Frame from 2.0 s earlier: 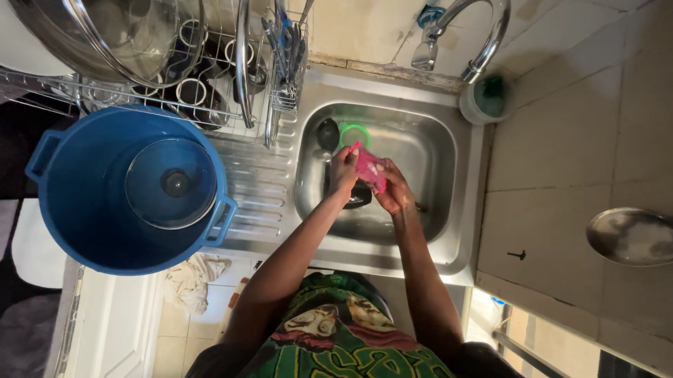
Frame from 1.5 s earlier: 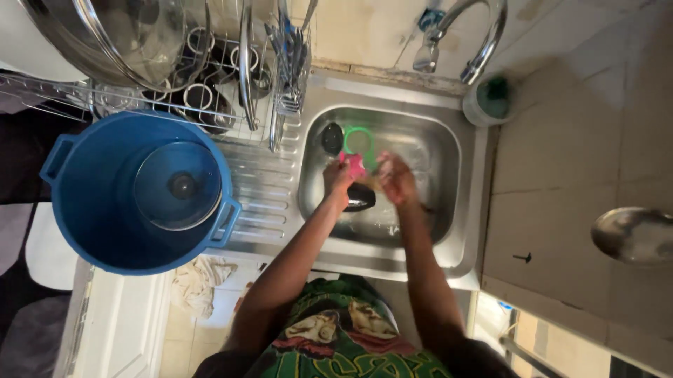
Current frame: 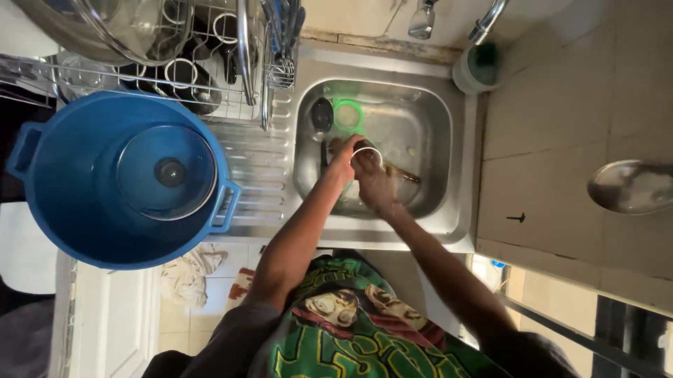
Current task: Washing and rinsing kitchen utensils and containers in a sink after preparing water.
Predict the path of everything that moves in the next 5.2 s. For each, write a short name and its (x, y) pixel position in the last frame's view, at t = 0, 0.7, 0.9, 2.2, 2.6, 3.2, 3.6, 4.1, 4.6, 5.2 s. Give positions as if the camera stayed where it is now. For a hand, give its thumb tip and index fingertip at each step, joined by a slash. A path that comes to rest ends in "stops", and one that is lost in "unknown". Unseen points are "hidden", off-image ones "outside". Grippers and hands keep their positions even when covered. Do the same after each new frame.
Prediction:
black mug with white inside: (365, 155) (364, 138) (358, 144) (354, 131) (354, 130) (358, 137) (351, 150) (344, 143) (346, 153) (353, 159)
left hand: (370, 134)/(360, 141) (338, 125)/(355, 129) (333, 124)/(340, 129) (342, 111)/(346, 118) (338, 120)/(343, 125) (341, 124)/(347, 131) (336, 124)/(346, 129) (336, 124)/(344, 129) (336, 124)/(341, 132) (346, 139)/(351, 155)
right hand: (363, 182)/(353, 160) (346, 140)/(361, 144) (361, 168)/(354, 161) (362, 162)/(342, 143) (340, 146)/(348, 146) (339, 149)/(361, 151) (354, 171)/(343, 161) (349, 175)/(336, 172) (356, 168)/(341, 159) (361, 179)/(362, 172)

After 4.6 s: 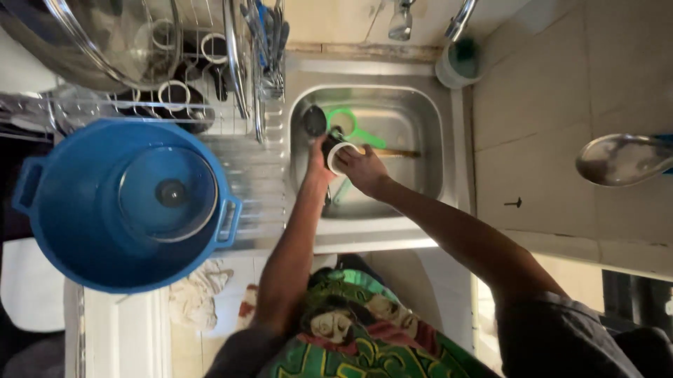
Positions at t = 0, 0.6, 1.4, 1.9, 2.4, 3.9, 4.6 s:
black mug with white inside: (340, 154) (347, 160) (336, 151) (340, 159) (338, 165) (352, 179) (353, 192)
left hand: (326, 128)/(333, 134) (337, 141)/(345, 156) (317, 135)/(326, 142) (324, 133)/(329, 138) (332, 140)/(336, 151) (362, 189)/(356, 180) (369, 198)/(360, 188)
right hand: (350, 169)/(335, 161) (356, 178)/(357, 171) (329, 172)/(330, 159) (345, 179)/(335, 170) (334, 185)/(336, 174) (364, 162)/(354, 153) (345, 165)/(343, 161)

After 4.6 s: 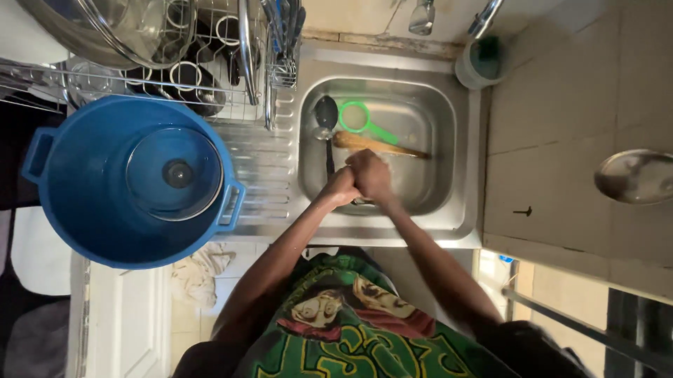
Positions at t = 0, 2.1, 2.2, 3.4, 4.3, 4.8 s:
pink dish cloth: hidden (387, 165) (375, 162) (380, 173) (362, 158) (371, 148)
black mug with white inside: (360, 189) (347, 161) (346, 161) (350, 163) stops
left hand: (376, 196)/(368, 185) (357, 165)/(346, 159) (358, 171)/(347, 164) (341, 178)/(336, 150) (333, 158)/(334, 148) (338, 142)/(339, 147)
right hand: (354, 160)/(352, 157) (393, 157)/(393, 162) (380, 152)/(380, 153) (384, 164)/(387, 168) (374, 146)/(371, 144) (379, 143)/(379, 145)

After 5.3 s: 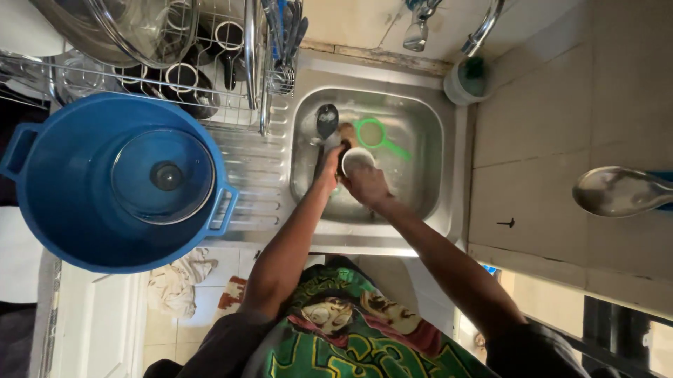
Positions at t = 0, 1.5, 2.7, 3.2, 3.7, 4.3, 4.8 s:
pink dish cloth: hidden (378, 166) (346, 154) (380, 154) (369, 160) (353, 168) (130, 176)
black mug with white inside: (355, 163) (338, 158) (331, 161) (332, 157) (334, 133) (324, 152) (100, 178)
left hand: (350, 142)/(350, 146) (333, 135)/(337, 138) (330, 143)/(331, 144) (322, 132)/(328, 142) (359, 132)/(326, 114) (274, 148)/(299, 140) (321, 140)/(340, 146)
right hand: (340, 176)/(350, 178) (383, 156)/(379, 151) (341, 146)/(337, 137) (391, 150)/(387, 149) (376, 134)/(372, 138) (333, 172)/(335, 168) (101, 198)/(124, 167)

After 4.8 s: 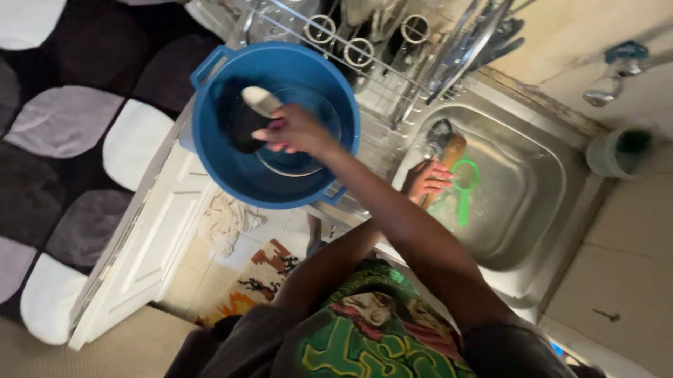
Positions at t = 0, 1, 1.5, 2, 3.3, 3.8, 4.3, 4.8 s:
pink dish cloth: (277, 126) (436, 193) (438, 198) (445, 196) (438, 202) (460, 204) stops
left hand: (432, 157)/(445, 169) (442, 184)/(435, 186) (446, 191)/(437, 189) (434, 186)/(430, 184) (443, 197)/(437, 191) (465, 196)/(461, 190) (448, 202)/(446, 187) (458, 204)/(453, 189)
right hand: (254, 136)/(271, 115) (447, 216)/(455, 203) (460, 214)/(459, 211) (471, 192)/(466, 188) (472, 202)/(466, 202) (473, 192)/(473, 185) (457, 196)/(455, 188) (482, 188)/(478, 186)

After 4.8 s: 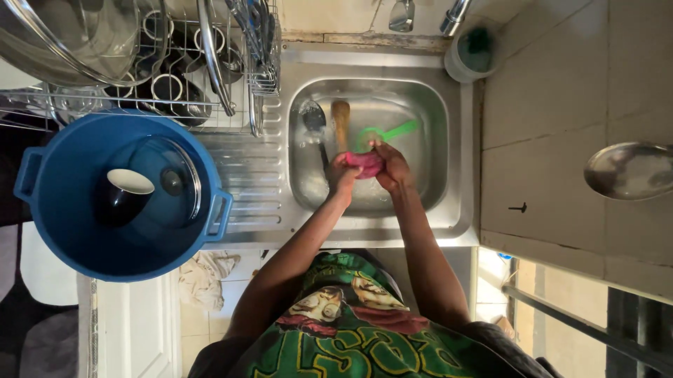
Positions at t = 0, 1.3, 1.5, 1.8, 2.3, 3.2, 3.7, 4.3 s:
pink dish cloth: (364, 163) (352, 163) (352, 171) (362, 168) (365, 165) (407, 150) hidden hidden
green plastic strainer: (381, 135) (381, 135) (381, 135) (381, 135) (381, 135) (380, 132) (373, 145) (349, 137)
left hand: (367, 164)/(357, 152) (359, 160)/(351, 156) (352, 165)/(350, 159) (355, 161)/(356, 162) (362, 150)/(366, 152) (375, 143)/(373, 140) (366, 147)/(370, 148) (350, 146)/(356, 147)
right hand: (375, 141)/(371, 141) (410, 157)/(412, 161) (364, 158)/(358, 156) (366, 146)/(358, 141) (380, 142)/(377, 138) (411, 139)/(412, 136) (370, 133)/(377, 119) (349, 172)/(353, 154)

